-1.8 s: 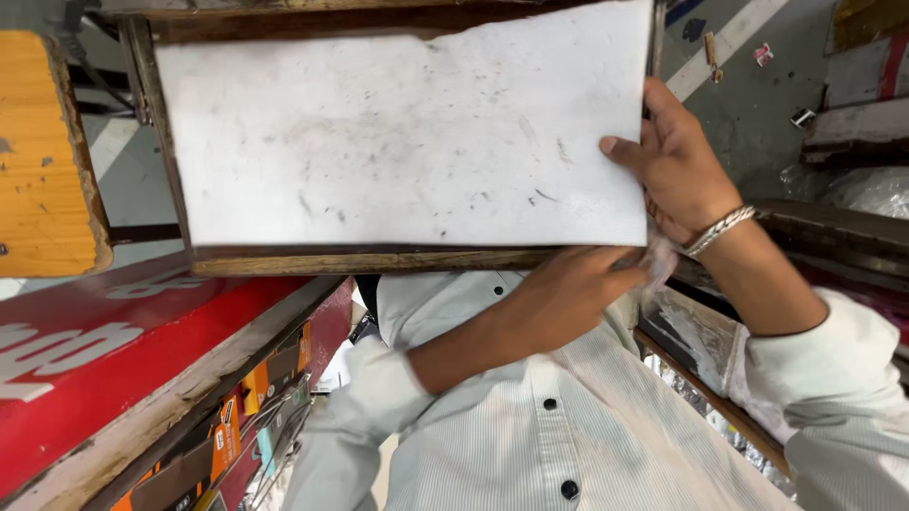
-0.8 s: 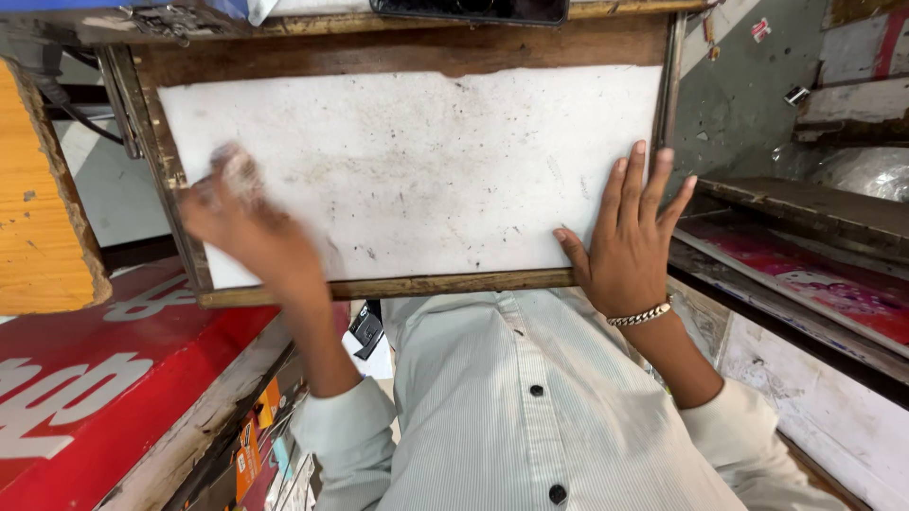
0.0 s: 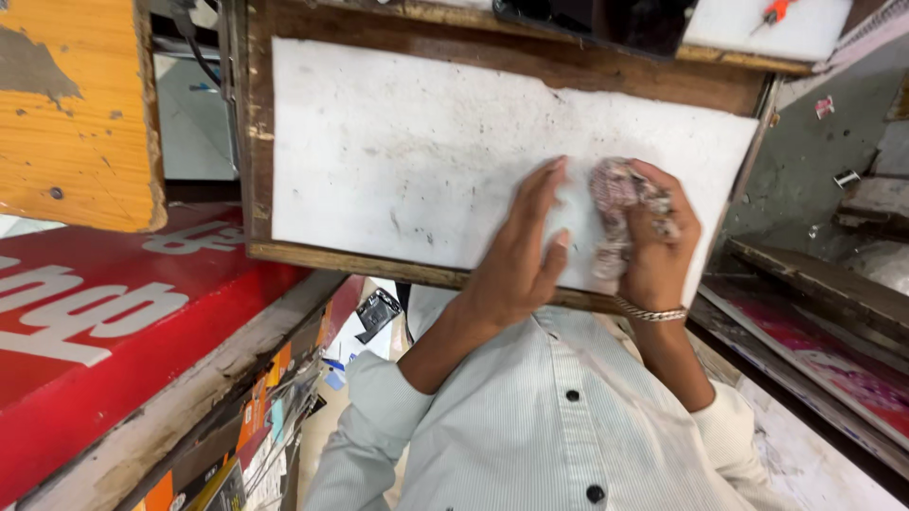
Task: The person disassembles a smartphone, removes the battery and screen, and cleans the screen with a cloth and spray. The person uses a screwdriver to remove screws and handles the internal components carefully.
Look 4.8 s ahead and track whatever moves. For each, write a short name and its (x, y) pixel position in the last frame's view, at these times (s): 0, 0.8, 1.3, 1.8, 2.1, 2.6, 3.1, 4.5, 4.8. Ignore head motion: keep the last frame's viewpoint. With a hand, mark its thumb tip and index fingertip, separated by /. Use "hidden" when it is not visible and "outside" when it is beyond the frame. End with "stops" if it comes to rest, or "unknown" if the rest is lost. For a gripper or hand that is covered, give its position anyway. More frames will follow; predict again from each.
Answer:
floral cloth rag: (625, 213) (633, 210) (632, 208) (629, 217) (700, 152) (815, 51) hidden outside outside
smartphone with open back: (594, 21) (594, 21) (594, 21) (594, 21) (594, 21) (594, 21) (594, 21) (605, 129) (601, 148)
left hand: (567, 235)/(559, 164) (415, 204)/(356, 165) (586, 255)/(562, 186) (397, 131)/(314, 98) (590, 247)/(570, 173) (488, 254)/(443, 195) (429, 207)/(382, 159) (586, 196)/(566, 167) (532, 170)/(523, 170)
right hand: (623, 203)/(630, 158) (659, 210)/(643, 171) (663, 211)/(645, 175) (656, 209)/(633, 181) (697, 174)/(728, 114) (817, 52)/(868, 7) unknown

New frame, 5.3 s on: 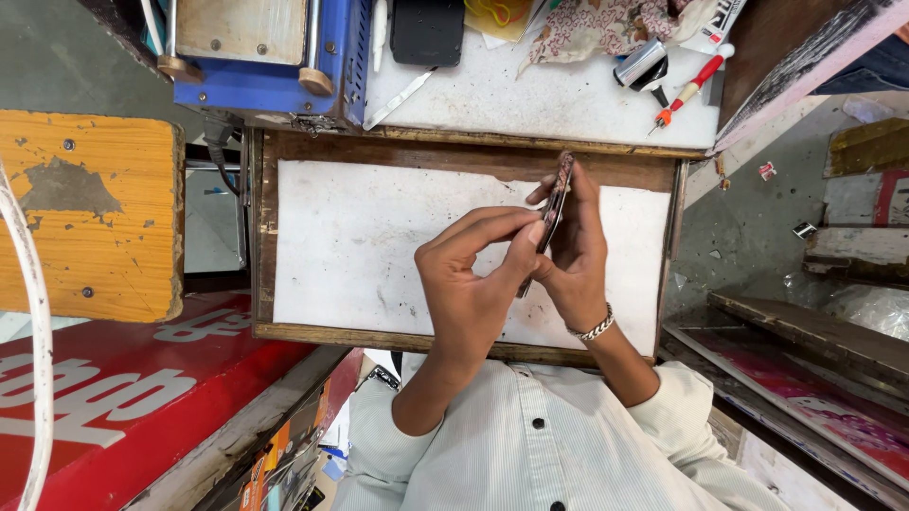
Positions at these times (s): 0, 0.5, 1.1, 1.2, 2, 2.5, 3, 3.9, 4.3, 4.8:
smartphone with open back: (548, 220) (544, 221) (528, 231) (527, 233) (519, 243) (524, 235) (516, 239) (531, 183) (538, 162) (560, 190)
left hand: (537, 231)/(536, 210) (513, 263)/(512, 236) (506, 273)/(508, 247) (506, 272)/(509, 247) (497, 266)/(500, 242) (503, 253)/(512, 215) (513, 214)/(523, 183) (511, 189)/(504, 177) (491, 188)/(495, 178) (529, 248)/(525, 190)
right hand: (525, 260)/(571, 160) (510, 274)/(567, 177) (502, 276)/(543, 197) (501, 279)/(541, 198) (490, 280)/(524, 204) (496, 275)/(531, 199) (485, 274)/(521, 200) (461, 167)/(449, 120) (592, 99)/(540, 98) (578, 171)/(567, 134)

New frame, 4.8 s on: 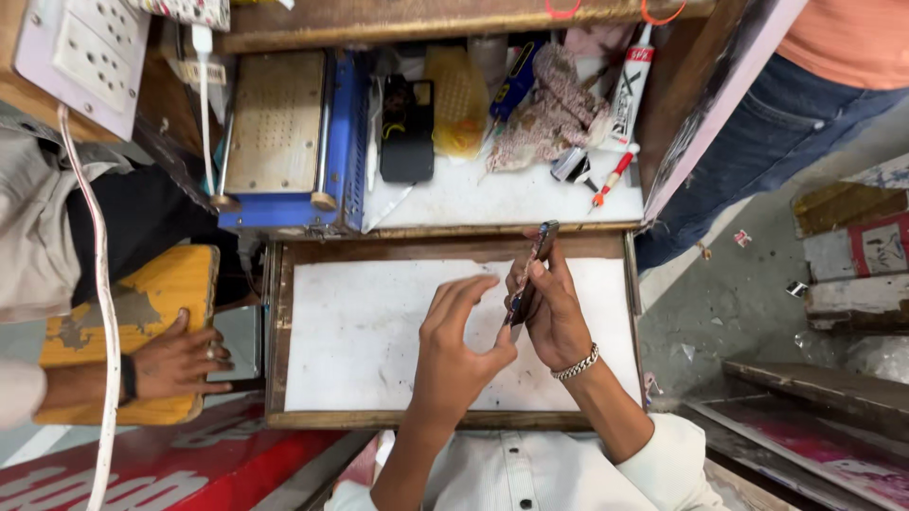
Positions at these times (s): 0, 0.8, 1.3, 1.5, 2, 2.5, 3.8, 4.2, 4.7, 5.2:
smartphone with open back: (530, 281) (526, 297) (518, 306) (519, 307) (521, 303) (528, 289) (517, 305) (522, 319) (515, 342) (535, 362)
left hand: (503, 331)/(492, 283) (517, 307)/(517, 264) (517, 285)/(506, 243) (507, 276)/(505, 248) (488, 294)/(487, 273) (495, 283)/(486, 272) (354, 305)/(353, 299) (481, 327)/(488, 303) (493, 316)/(500, 304) (477, 335)/(488, 327)
right hand: (537, 264)/(528, 236) (538, 266)/(525, 246) (521, 284)/(523, 248) (507, 301)/(521, 251) (494, 332)/(518, 256) (494, 304)/(544, 249) (488, 330)/(524, 256) (502, 351)/(520, 265) (523, 374)/(505, 270) (542, 387)/(487, 296)

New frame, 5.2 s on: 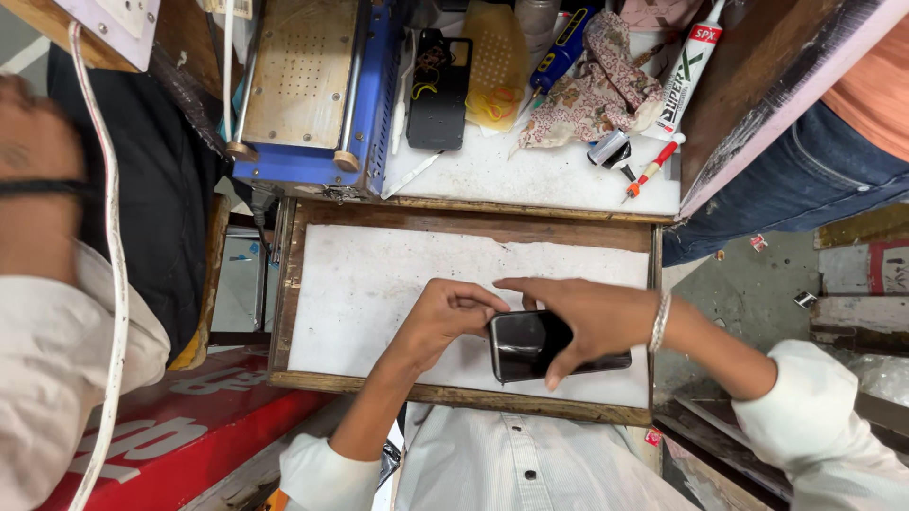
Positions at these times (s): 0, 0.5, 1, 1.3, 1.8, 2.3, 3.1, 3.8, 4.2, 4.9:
smartphone with open back: (547, 345) (533, 259) (524, 266) (527, 267) (528, 294) (536, 297) (565, 308) (576, 315) (569, 294) (560, 311)
left hand: (490, 311)/(502, 305) (499, 326)/(496, 304) (513, 284)/(508, 242) (520, 283)/(515, 245) (516, 283)/(520, 254) (516, 288)/(521, 263) (556, 357)/(540, 318) (489, 287)/(490, 263) (416, 210)/(414, 183) (428, 153)/(421, 127)
right hand: (552, 370)/(505, 274) (563, 246)/(548, 217) (525, 273)/(529, 233) (531, 276)/(535, 234) (509, 315)/(538, 234) (514, 322)/(550, 235) (616, 291)/(532, 236) (643, 275)/(534, 247) (611, 258)/(534, 237) (588, 248)/(524, 239)

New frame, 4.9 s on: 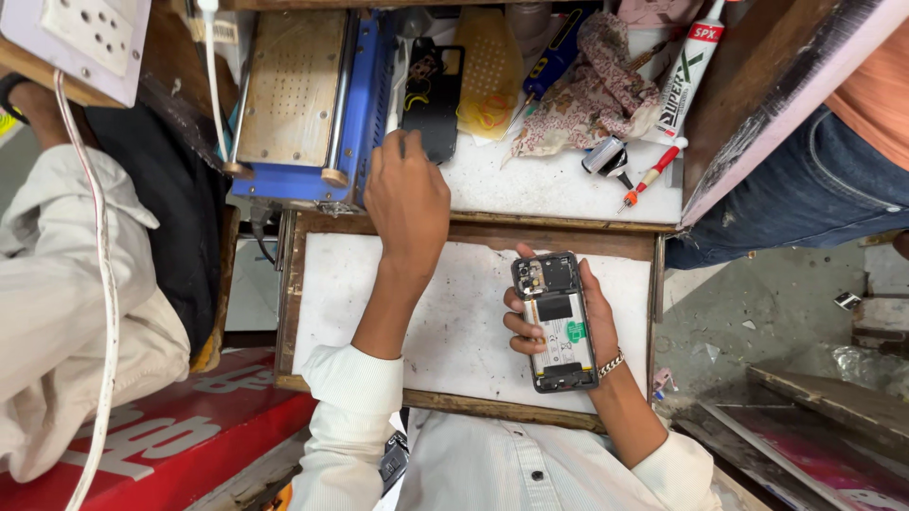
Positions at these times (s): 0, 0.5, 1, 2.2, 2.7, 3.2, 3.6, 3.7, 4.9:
smartphone with open back: (555, 322) (545, 327) (539, 332) (562, 334) (561, 341) (565, 349) (560, 350) (561, 349) (558, 335)
red precision screwdriver: (653, 173) (653, 173) (653, 173) (506, 300) (516, 310) (526, 311) (507, 312) (512, 312) (518, 293)
left hand: (421, 164)/(414, 137) (465, 167)/(468, 147) (489, 187)/(492, 174) (531, 299)/(480, 253) (538, 312)/(512, 283) (539, 316)/(520, 275) (538, 315)/(508, 275) (540, 318)/(508, 276) (533, 299)/(519, 248)
right hand: (585, 258)/(519, 248) (566, 267)/(501, 263) (554, 269)/(499, 270) (611, 270)/(551, 249) (618, 280)/(558, 251) (619, 288)/(562, 257) (621, 291)/(563, 256) (620, 292)/(564, 257) (610, 273)/(554, 242)

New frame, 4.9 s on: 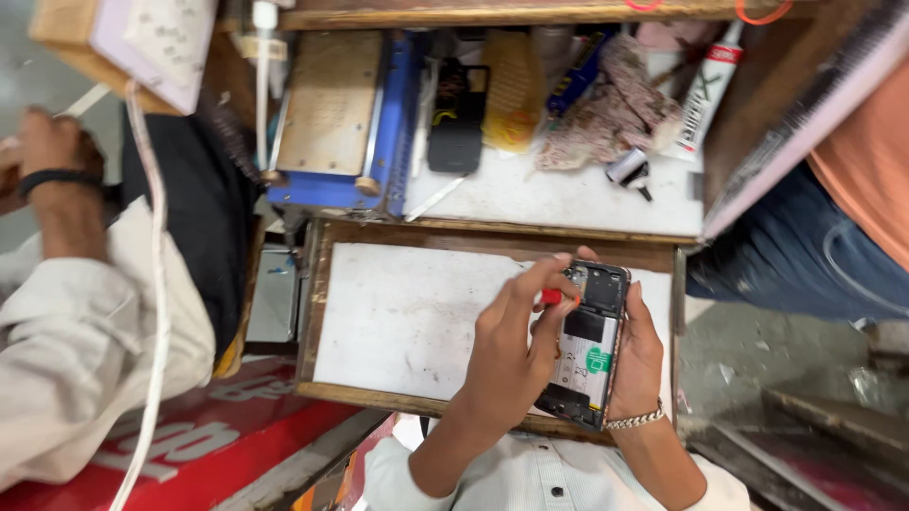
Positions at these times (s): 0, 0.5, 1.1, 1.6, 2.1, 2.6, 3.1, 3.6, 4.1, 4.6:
smartphone with open back: (585, 343) (573, 349) (579, 349) (583, 347) (593, 342) (593, 342) (613, 352) (604, 347) (594, 353) (577, 359)
red precision screwdriver: (554, 297) (536, 299) (528, 300) (439, 161) (420, 106) (438, 101) (592, 135) (587, 144) stops
black motherboard cover plate: hidden hidden hidden hidden hidden hidden hidden (628, 298) (607, 301) (577, 293)
left hand: (566, 304)/(553, 254) (560, 306)/(539, 252) (548, 308)/(521, 258) (460, 159)/(430, 129) (430, 95)/(426, 96) (460, 100)/(453, 104) (587, 157)/(576, 134) (594, 354)/(606, 287) (581, 343)/(591, 319) (558, 307)/(560, 282)
right hand: (638, 282)/(580, 252) (630, 288)/(573, 257) (637, 287)/(577, 260) (643, 283)/(583, 256) (655, 280)/(592, 253) (656, 278)/(594, 253) (677, 304)/(621, 261) (660, 311)/(618, 266) (644, 298)/(595, 270) (619, 295)/(568, 278)

